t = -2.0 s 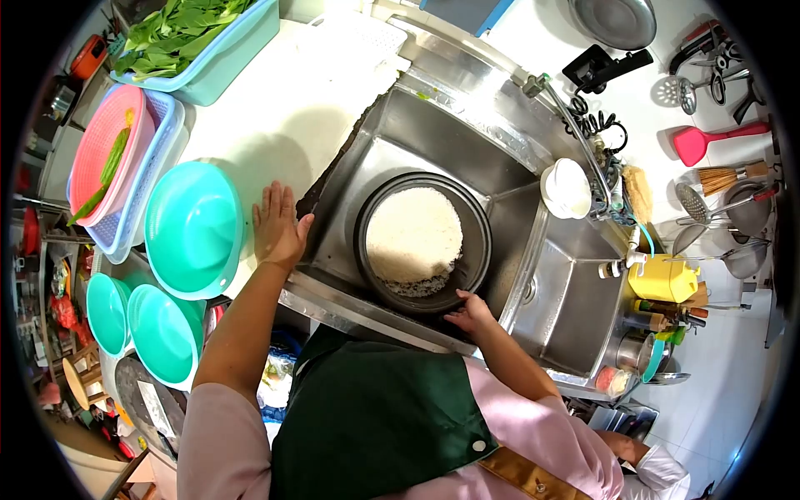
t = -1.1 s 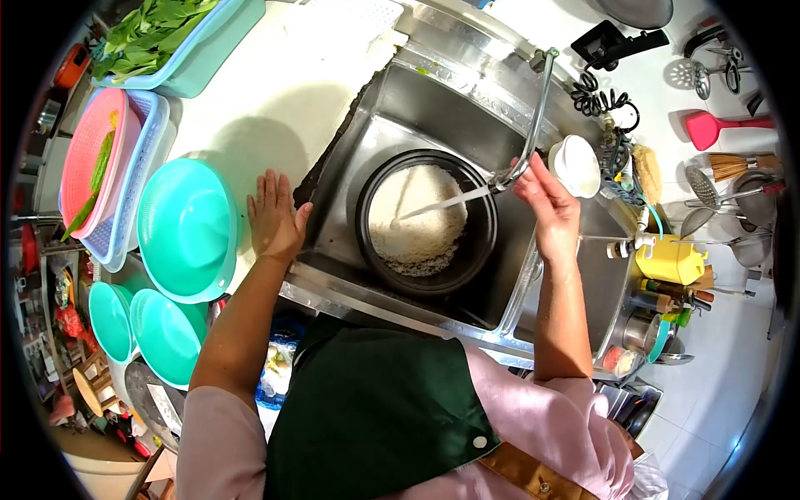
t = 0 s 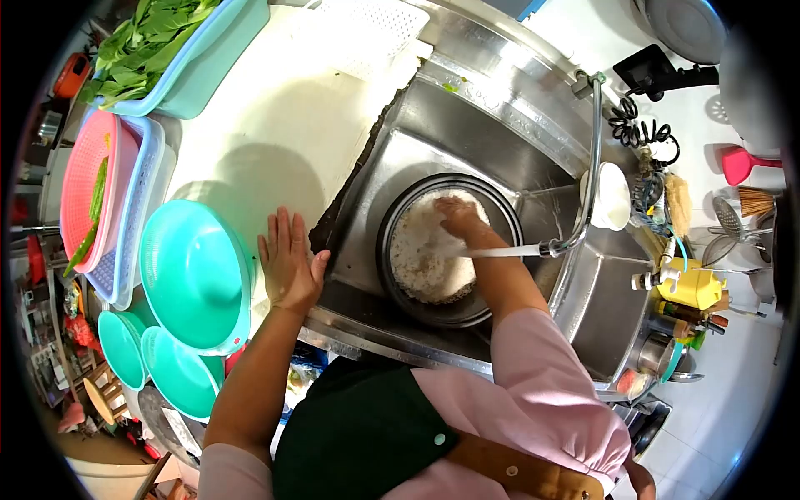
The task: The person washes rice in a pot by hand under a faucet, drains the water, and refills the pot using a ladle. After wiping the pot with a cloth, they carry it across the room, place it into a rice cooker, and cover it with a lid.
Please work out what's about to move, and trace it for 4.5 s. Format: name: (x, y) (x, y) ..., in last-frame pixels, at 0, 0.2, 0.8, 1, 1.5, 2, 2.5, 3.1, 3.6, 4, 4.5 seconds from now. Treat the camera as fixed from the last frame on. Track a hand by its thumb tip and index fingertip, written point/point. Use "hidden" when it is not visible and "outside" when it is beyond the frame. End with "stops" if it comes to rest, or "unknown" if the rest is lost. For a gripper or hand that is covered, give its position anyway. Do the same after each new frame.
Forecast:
right hand: (438, 225)/(435, 205) (450, 258)/(449, 237) (458, 215)/(453, 226) (447, 201)/(448, 206) (440, 243)/(432, 224) (420, 256)/(434, 253) (465, 240)/(470, 243) (452, 213)/(453, 218) (416, 264)/(418, 262) (457, 242)/(470, 231) (424, 226)/(430, 215)

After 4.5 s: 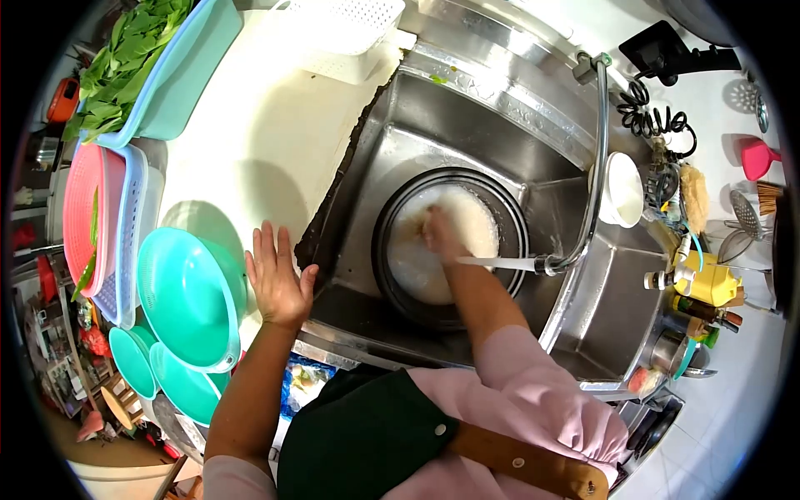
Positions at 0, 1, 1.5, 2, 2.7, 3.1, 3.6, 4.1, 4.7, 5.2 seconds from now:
right hand: (423, 225)/(430, 213) (457, 240)/(461, 222) (426, 235)/(428, 236) (467, 247)/(479, 243) (428, 198)/(435, 197) (442, 244)/(459, 218) (413, 246)/(412, 236) (430, 279)/(428, 274) (459, 256)/(463, 247) (401, 238)/(401, 240)

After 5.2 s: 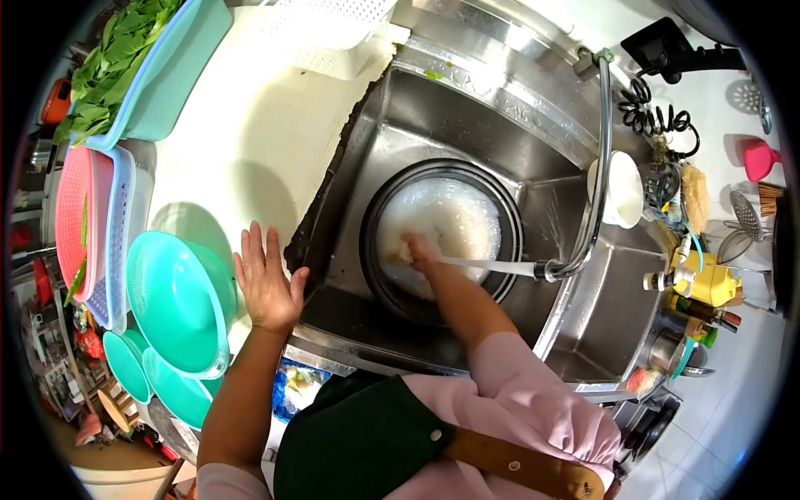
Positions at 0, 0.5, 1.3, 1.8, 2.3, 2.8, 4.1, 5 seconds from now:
right hand: (395, 238)/(395, 240) (451, 236)/(460, 236) (434, 200)/(444, 213) (407, 230)/(418, 211) (382, 247)/(390, 247) (455, 238)/(467, 227) (446, 236)/(459, 235) (439, 233)/(437, 239)

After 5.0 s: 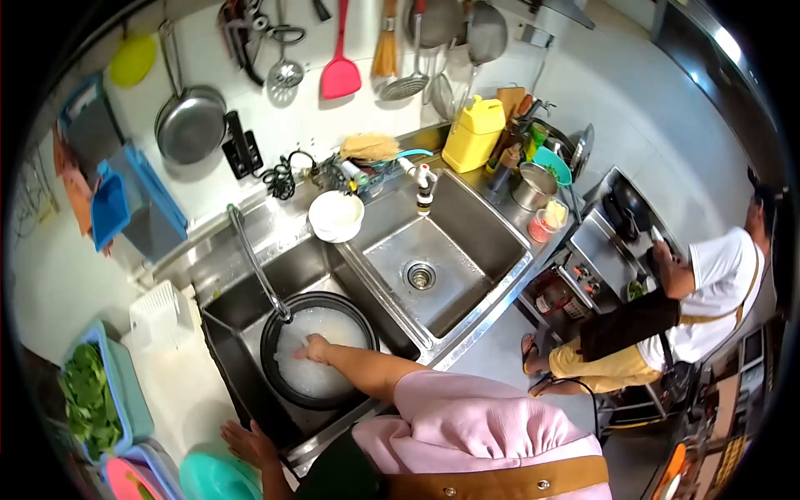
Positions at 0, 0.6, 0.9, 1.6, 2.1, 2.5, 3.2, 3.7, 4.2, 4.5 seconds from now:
black rice cooker pot with rice: (320, 350) (320, 350) (320, 350) (320, 350) (311, 353) (302, 353) (295, 351) stops
chrome swivel faucet spout: (252, 261) (252, 261) (263, 253) (293, 201) stops
right hand: (293, 351)/(300, 354) (289, 251)/(287, 246) (287, 297)/(287, 280) (366, 352)/(371, 355) (355, 357)/(367, 346) (340, 352)/(351, 347) (327, 346)/(336, 345) (319, 343)/(328, 340) stops

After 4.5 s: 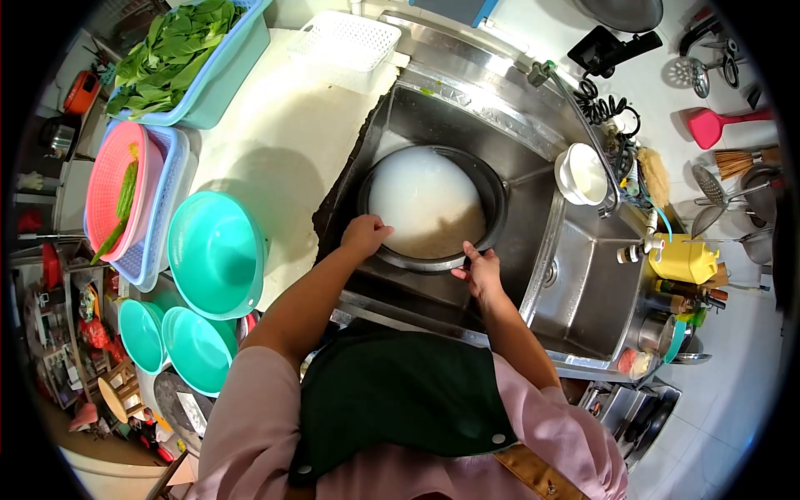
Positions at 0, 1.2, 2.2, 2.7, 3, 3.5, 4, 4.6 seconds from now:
left hand: (383, 233)/(382, 224) (340, 202)/(325, 177) unknown
right hand: (467, 242)/(472, 245) (467, 241)/(468, 245) (469, 221)/(470, 226) (469, 212)/(469, 216) (471, 207)/(471, 211) (472, 210)/(472, 214) (477, 214)/(477, 217) (487, 218)/(494, 223)

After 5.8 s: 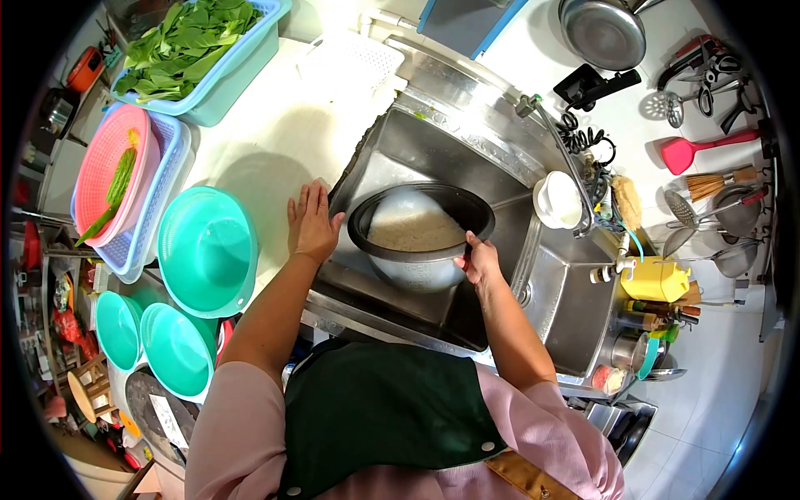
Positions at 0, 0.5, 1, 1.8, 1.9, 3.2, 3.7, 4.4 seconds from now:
right hand: (468, 232)/(475, 238) (468, 227)/(470, 233) (468, 223)/(468, 230) (466, 217)/(473, 225) (467, 216)/(469, 223) (462, 210)/(459, 214) (461, 209)/(460, 211) (470, 239)/(481, 242)

